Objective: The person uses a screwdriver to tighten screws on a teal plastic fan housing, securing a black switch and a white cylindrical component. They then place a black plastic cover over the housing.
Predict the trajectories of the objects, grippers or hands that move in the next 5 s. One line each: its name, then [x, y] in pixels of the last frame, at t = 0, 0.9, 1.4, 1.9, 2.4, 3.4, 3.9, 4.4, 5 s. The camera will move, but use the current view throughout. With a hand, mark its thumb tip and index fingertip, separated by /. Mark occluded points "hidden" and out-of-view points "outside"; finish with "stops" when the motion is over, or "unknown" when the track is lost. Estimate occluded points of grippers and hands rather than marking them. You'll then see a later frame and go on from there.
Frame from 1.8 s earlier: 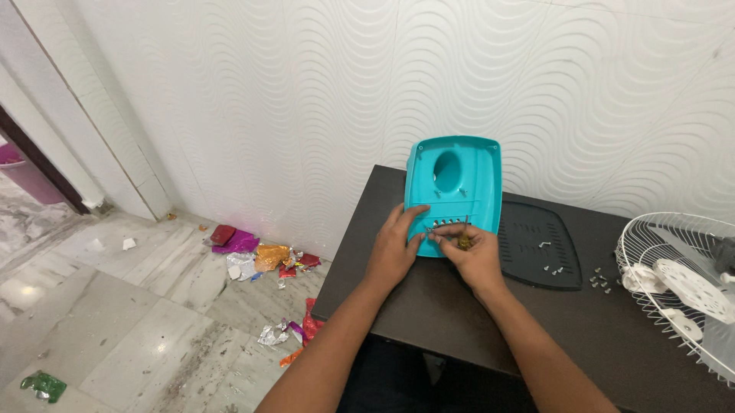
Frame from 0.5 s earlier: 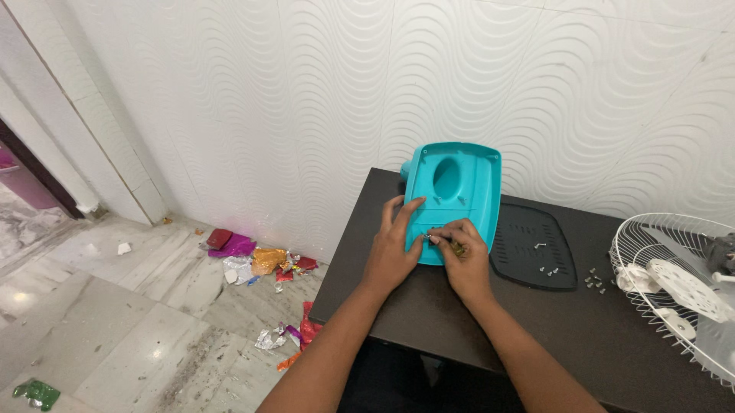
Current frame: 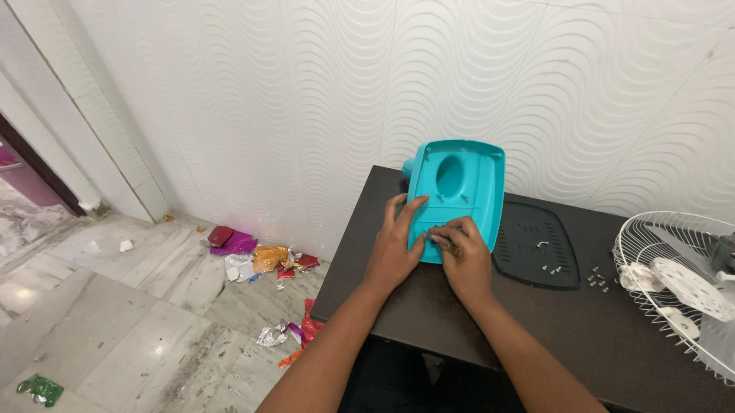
left hand: [423, 237]/[425, 197] [424, 237]/[424, 197] [424, 235]/[424, 209] [425, 240]/[424, 231] stops
right hand: [434, 238]/[432, 230] [429, 240]/[436, 233] [429, 241]/[434, 233] [429, 243]/[435, 235] [436, 243]/[436, 232] [457, 257]/[452, 241] [450, 254]/[451, 243] stops

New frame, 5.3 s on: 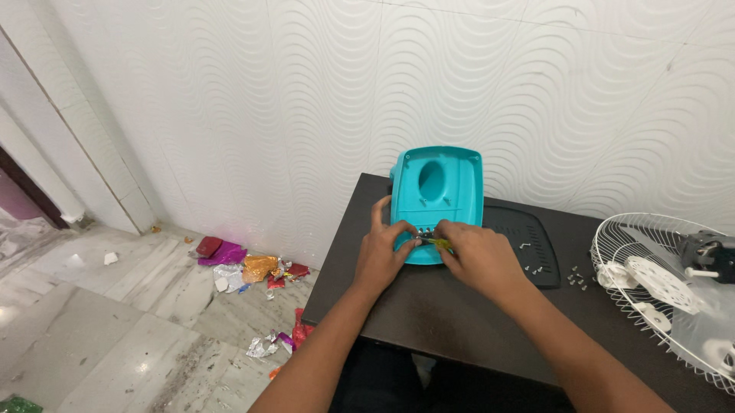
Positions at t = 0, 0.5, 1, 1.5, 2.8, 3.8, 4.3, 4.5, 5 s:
yellow-handled screwdriver: [442, 243] [438, 240] [435, 238] [433, 242] [433, 240] [428, 240] [435, 244] [432, 241] [427, 244]
right hand: [437, 248]/[440, 237] [435, 243]/[446, 233] [434, 244]/[450, 239] [428, 247]/[449, 246] [428, 244]/[450, 243] [448, 246]/[443, 238] [434, 250]/[454, 255] [442, 251]/[445, 239] [448, 251]/[447, 249]

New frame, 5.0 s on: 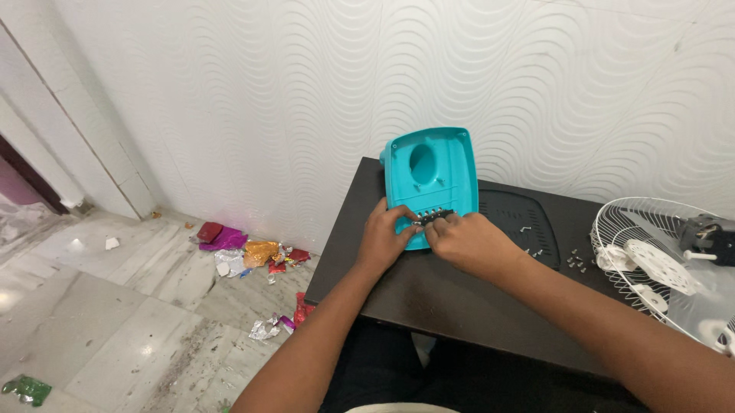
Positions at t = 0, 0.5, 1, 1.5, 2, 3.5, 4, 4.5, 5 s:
yellow-handled screwdriver: [426, 228] [427, 228] [442, 235] [437, 230] [437, 229] [493, 239] [482, 231] [482, 235] [467, 233]
right hand: [446, 236]/[446, 234] [433, 239]/[439, 232] [430, 232]/[434, 234] [439, 228]/[437, 242] [438, 240]/[441, 230] [482, 235]/[483, 231] [476, 236]/[473, 226] [472, 235]/[472, 227] [464, 238]/[475, 236]

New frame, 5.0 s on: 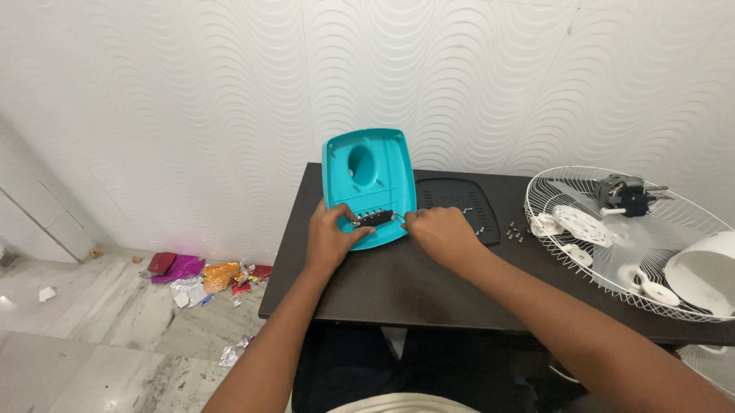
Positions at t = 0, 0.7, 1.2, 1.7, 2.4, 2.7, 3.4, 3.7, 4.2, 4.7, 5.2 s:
teal plastic fan housing: [369, 188] [367, 190] [365, 188] [365, 188] [359, 195] [360, 180] [397, 188] [382, 178] [370, 192] [379, 208] [381, 205]
yellow-handled screwdriver: [408, 223] [416, 215] [493, 192] [482, 207] [489, 189] [439, 216] [410, 247] [415, 243] [417, 247] [430, 197] [428, 198]
white cylindrical capacitor with wires: hidden hidden hidden hidden hidden hidden hidden [397, 234] [389, 221] [398, 191] [402, 188]
left hand: [373, 232]/[348, 222] [372, 234]/[349, 226] [364, 217]/[351, 216] [346, 202]/[322, 176] [329, 206]/[318, 193] [324, 218]/[323, 185] [356, 220]/[366, 199] [341, 224]/[348, 192] [333, 207]/[330, 193] [343, 211]/[324, 179] [356, 211]/[347, 182]
right hand: [406, 228]/[416, 224] [407, 217]/[412, 218] [489, 198]/[492, 192] [486, 218]/[485, 205] [477, 189]/[473, 189] [419, 210]/[415, 211] [415, 212]/[393, 213] [410, 216]/[389, 212] [401, 211]/[385, 212] [397, 206]/[390, 190] [404, 193]/[397, 182]

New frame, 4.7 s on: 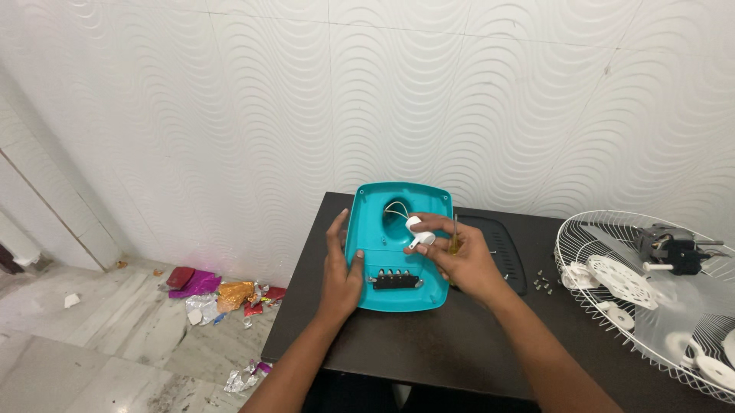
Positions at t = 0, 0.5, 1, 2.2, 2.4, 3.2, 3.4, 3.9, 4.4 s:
yellow-handled screwdriver: [455, 240] [452, 240] hidden hidden hidden hidden hidden hidden [532, 240]
white cylindrical capacitor with wires: [420, 231] [425, 227] [412, 234] [395, 245] stops
left hand: [361, 246]/[344, 211] [375, 248]/[367, 217] [380, 256]/[378, 237] [389, 257]/[381, 254] [381, 251]/[379, 248] [389, 260]/[381, 244] [395, 261]/[382, 240] [392, 256]/[383, 239] [390, 257]/[380, 242]
right hand: [419, 246]/[412, 228] [427, 233]/[420, 220] [407, 256]/[407, 232] [386, 265]/[401, 264] [391, 267]/[394, 247] [399, 253]/[397, 239] [401, 253]/[400, 239] [397, 254]/[398, 237] [510, 235]/[504, 228]

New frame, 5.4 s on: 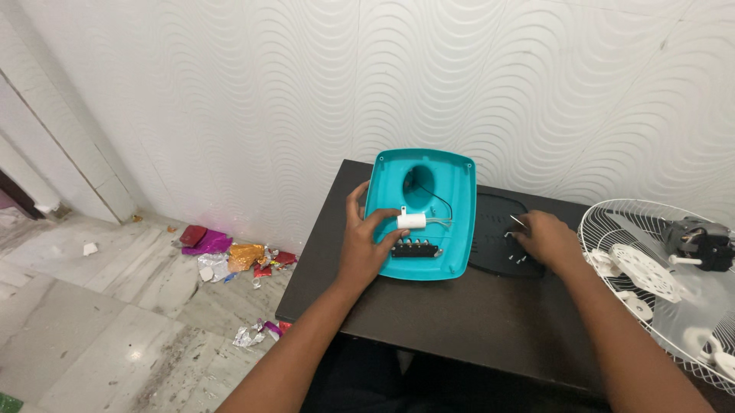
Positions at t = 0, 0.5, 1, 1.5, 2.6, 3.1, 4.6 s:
yellow-handled screwdriver: [523, 225] [529, 241] [515, 246] [495, 211] [432, 213] [430, 209] [438, 222]
small metal screw: hidden hidden hidden [458, 204] [407, 211] stops
right hand: [517, 237]/[520, 224] [518, 254]/[520, 246] [512, 255]/[520, 247] [463, 207]/[470, 193] [416, 220]/[411, 210] [413, 217]/[412, 209] [431, 237]/[433, 207]

